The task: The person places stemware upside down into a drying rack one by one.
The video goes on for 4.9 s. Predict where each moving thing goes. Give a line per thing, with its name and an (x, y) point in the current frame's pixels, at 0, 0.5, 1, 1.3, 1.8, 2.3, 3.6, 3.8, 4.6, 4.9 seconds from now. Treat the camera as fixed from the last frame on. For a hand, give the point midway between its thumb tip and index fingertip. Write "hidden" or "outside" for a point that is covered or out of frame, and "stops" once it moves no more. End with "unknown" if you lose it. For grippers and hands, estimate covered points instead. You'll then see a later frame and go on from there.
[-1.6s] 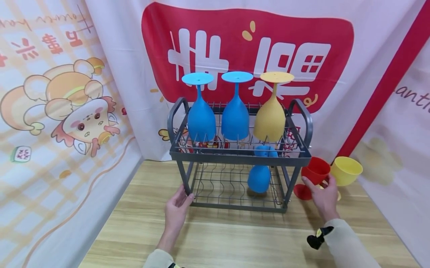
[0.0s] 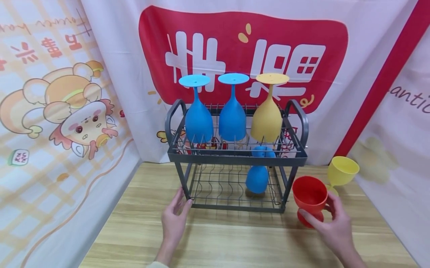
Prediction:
red plastic goblet: (310, 201) (289, 210) (266, 219) (259, 221) (257, 222) (258, 220) (263, 217) (265, 218) (262, 219) (257, 213)
left hand: (184, 193) (210, 200) (239, 210) (244, 213) (244, 215) (241, 213) (243, 214) (243, 216) (240, 219) (228, 210)
right hand: (307, 197) (286, 208) (261, 220) (253, 224) (250, 225) (254, 224) (264, 215) (264, 215) (262, 214) (258, 207)

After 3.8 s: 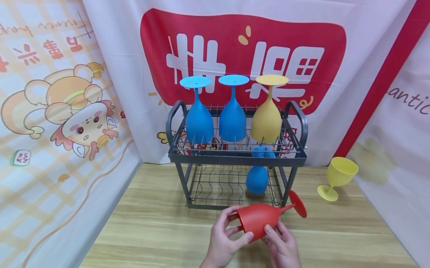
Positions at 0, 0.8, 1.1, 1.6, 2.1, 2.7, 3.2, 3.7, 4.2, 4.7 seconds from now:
red plastic goblet: (265, 218) (262, 219) (257, 214) (248, 203) (240, 189) (234, 181) (233, 179) (232, 178) stops
left hand: (243, 216) (241, 219) (228, 210) (186, 193) (181, 187) (183, 188) (183, 189) (184, 190) (184, 191) (185, 193)
right hand: (264, 216) (262, 214) (258, 207) (244, 203) (235, 188) (231, 180) (230, 176) stops

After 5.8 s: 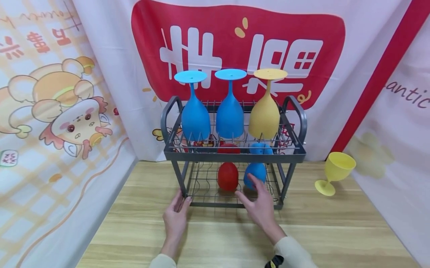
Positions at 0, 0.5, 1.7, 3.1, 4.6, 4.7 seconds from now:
light yellow plastic goblet: (337, 170) (337, 170) (337, 170) (333, 173) (317, 197) (312, 200)
right hand: (239, 182) (286, 193) (343, 175) (330, 171) (313, 193) (309, 194)

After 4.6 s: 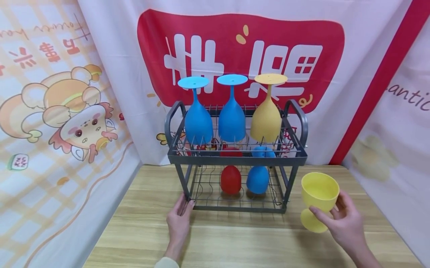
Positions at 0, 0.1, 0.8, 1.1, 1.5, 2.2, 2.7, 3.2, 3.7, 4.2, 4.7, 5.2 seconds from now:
light yellow plastic goblet: (318, 199) (314, 202) (282, 213) (271, 219) (263, 219) (255, 219) (254, 222) (252, 217) (254, 212) (256, 217) (258, 219) (252, 214)
left hand: (185, 196) (185, 196) (185, 196) (185, 196) (179, 197) (230, 208) (239, 217) (234, 214) (232, 212) (233, 220) (235, 222) (201, 203)
right hand: (315, 195) (311, 197) (279, 209) (267, 215) (259, 218) (247, 220) (246, 224) (248, 223) (260, 220) (257, 219) (257, 219) (249, 215)

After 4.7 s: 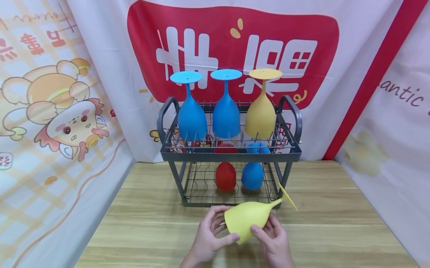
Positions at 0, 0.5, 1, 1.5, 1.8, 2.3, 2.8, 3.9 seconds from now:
light yellow plastic goblet: (253, 216) (246, 211) (230, 200) (216, 190) (209, 186) (202, 182) (200, 180) (199, 175)
left hand: (230, 219) (196, 201) (179, 190) stops
right hand: (252, 216) (244, 212) (226, 203) (211, 192) (205, 186) (199, 181) (198, 179) (201, 179)

